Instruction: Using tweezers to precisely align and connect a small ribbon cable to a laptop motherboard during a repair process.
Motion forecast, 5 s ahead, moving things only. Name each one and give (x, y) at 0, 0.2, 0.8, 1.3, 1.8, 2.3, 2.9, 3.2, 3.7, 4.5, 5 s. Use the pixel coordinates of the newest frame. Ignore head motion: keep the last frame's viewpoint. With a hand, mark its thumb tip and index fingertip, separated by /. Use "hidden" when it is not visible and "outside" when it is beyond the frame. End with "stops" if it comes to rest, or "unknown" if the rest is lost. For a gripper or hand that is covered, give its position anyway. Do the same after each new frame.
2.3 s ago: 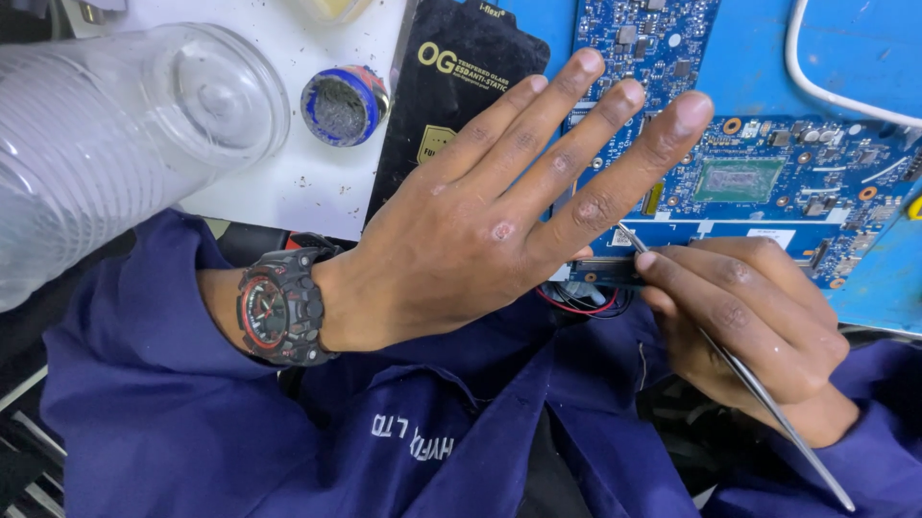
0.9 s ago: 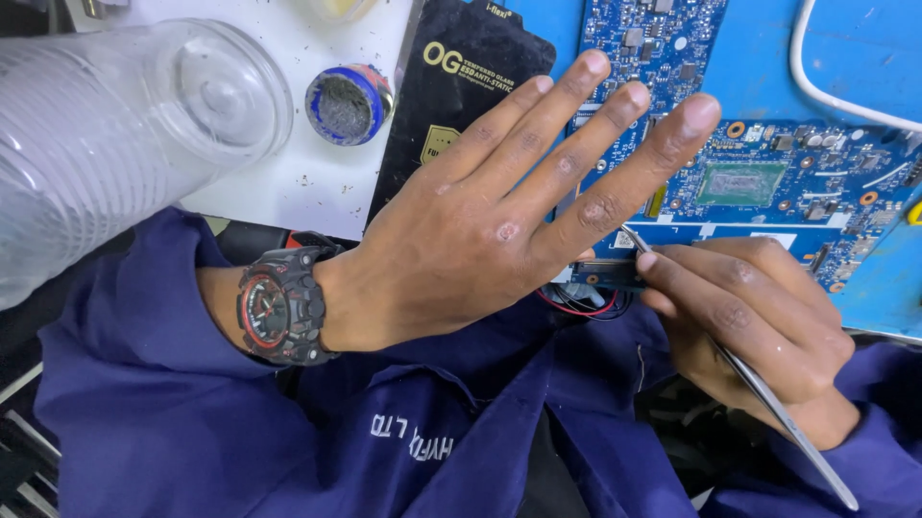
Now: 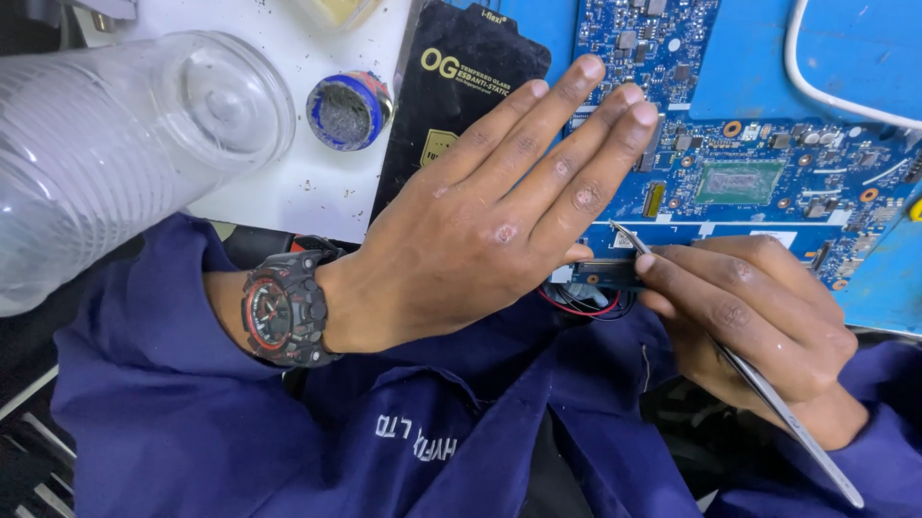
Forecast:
silver metal tweezers: (740, 364) (737, 363) (739, 363) (745, 365) (745, 363) (735, 367) (746, 364) (749, 364) (761, 368) (770, 366) (781, 376)
left hand: (618, 211)/(645, 119) (618, 215)/(646, 116) (619, 216)/(646, 120) (612, 226)/(651, 122) (622, 203)/(653, 120) (629, 209)/(650, 119) (626, 201)/(650, 121) (612, 197)/(651, 123) (607, 186)/(650, 121) (620, 202)/(654, 123) (610, 252)/(661, 134)
right hand: (643, 292)/(639, 268) (644, 289)/(635, 265) (646, 290)/(638, 265) (641, 293)/(641, 268) (644, 290)/(644, 265) (638, 291)/(634, 268) (644, 294)/(639, 268) (643, 297)/(645, 266) (653, 314)/(651, 270) (663, 304)/(661, 269) (664, 315)/(660, 281)

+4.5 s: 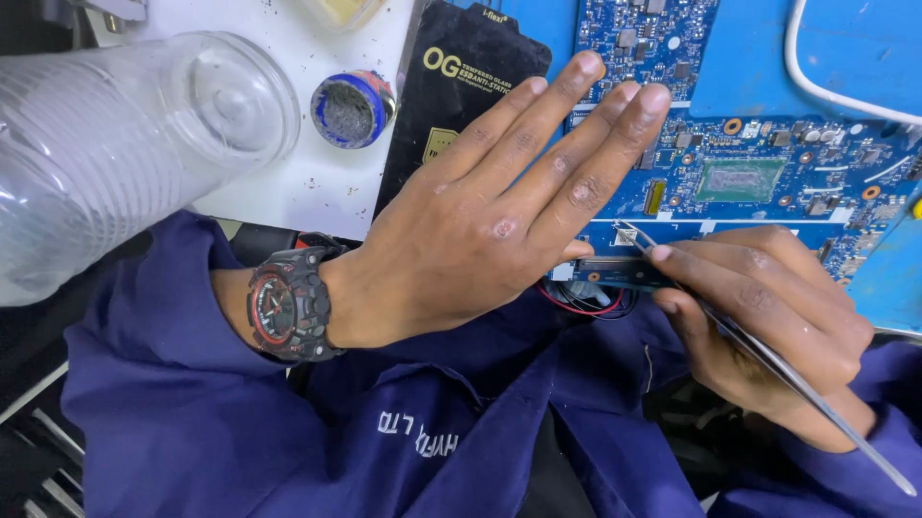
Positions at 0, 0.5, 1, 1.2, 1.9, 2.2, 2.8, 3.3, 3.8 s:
silver metal tweezers: (768, 357) (778, 366) (754, 513) (804, 513) (778, 361) (753, 365) stops
left hand: (619, 195)/(651, 115) (610, 247)/(658, 126) (642, 350)/(603, 318) (579, 279)/(545, 270) (552, 229)/(568, 208) (560, 223)/(571, 204) (560, 216)/(573, 203) stops
right hand: (662, 297)/(660, 262) (663, 307)/(658, 274) (651, 417)/(646, 380) (697, 419)/(695, 375) (678, 300)/(674, 276) (659, 304)/(661, 273) (658, 308)/(657, 279) stops

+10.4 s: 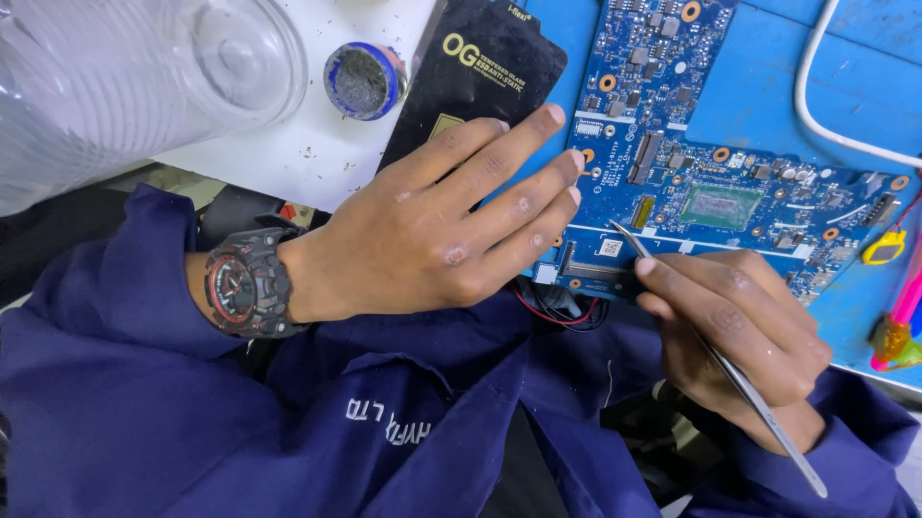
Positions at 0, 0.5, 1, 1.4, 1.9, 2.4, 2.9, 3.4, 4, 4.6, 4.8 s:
silver metal tweezers: (719, 358) (720, 358) (713, 354) (714, 355) (721, 361) (712, 428) (665, 474) (717, 371) (658, 373) (649, 377) (647, 376)
left hand: (552, 197)/(570, 189) (552, 196)/(570, 188) (548, 198)/(566, 189) (547, 197)/(567, 190) (546, 199)/(564, 190) (563, 250)/(579, 215) (551, 245)/(526, 265) (550, 186)/(547, 190) (548, 205)/(572, 187) stops
right hand: (640, 297)/(642, 274) (640, 299)/(641, 271) (639, 293)/(641, 270) (637, 294)/(639, 270) (641, 309)/(642, 276) (633, 367)/(631, 327) (601, 416)/(604, 370) (649, 306)/(655, 276) (620, 298)/(630, 275) (604, 303)/(625, 278) (606, 302)/(623, 279)

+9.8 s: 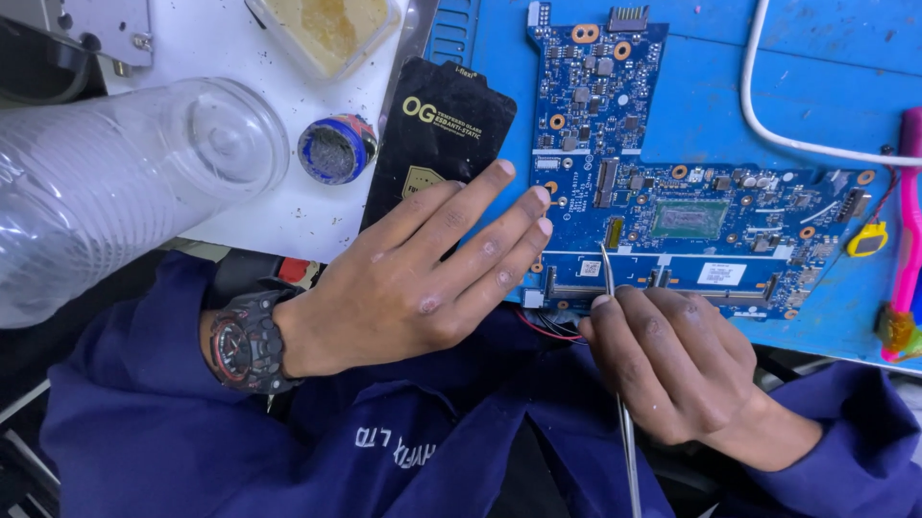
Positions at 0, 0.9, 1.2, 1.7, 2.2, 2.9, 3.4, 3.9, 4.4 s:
silver metal tweezers: (622, 396) (626, 399) (629, 395) (623, 395) (629, 397) outside outside outside outside
left hand: (522, 241)/(545, 220) (521, 235)/(546, 217) (520, 240)/(548, 221) (521, 239)/(547, 218) (519, 241)/(545, 220) (539, 468)/(539, 449) (439, 339)/(437, 332) (453, 283)/(459, 272) unknown
right hand: (576, 324)/(596, 304) (575, 325)/(599, 305) (582, 323)/(603, 302) (579, 321)/(600, 303) (581, 325)/(602, 305) outside outside outside outside

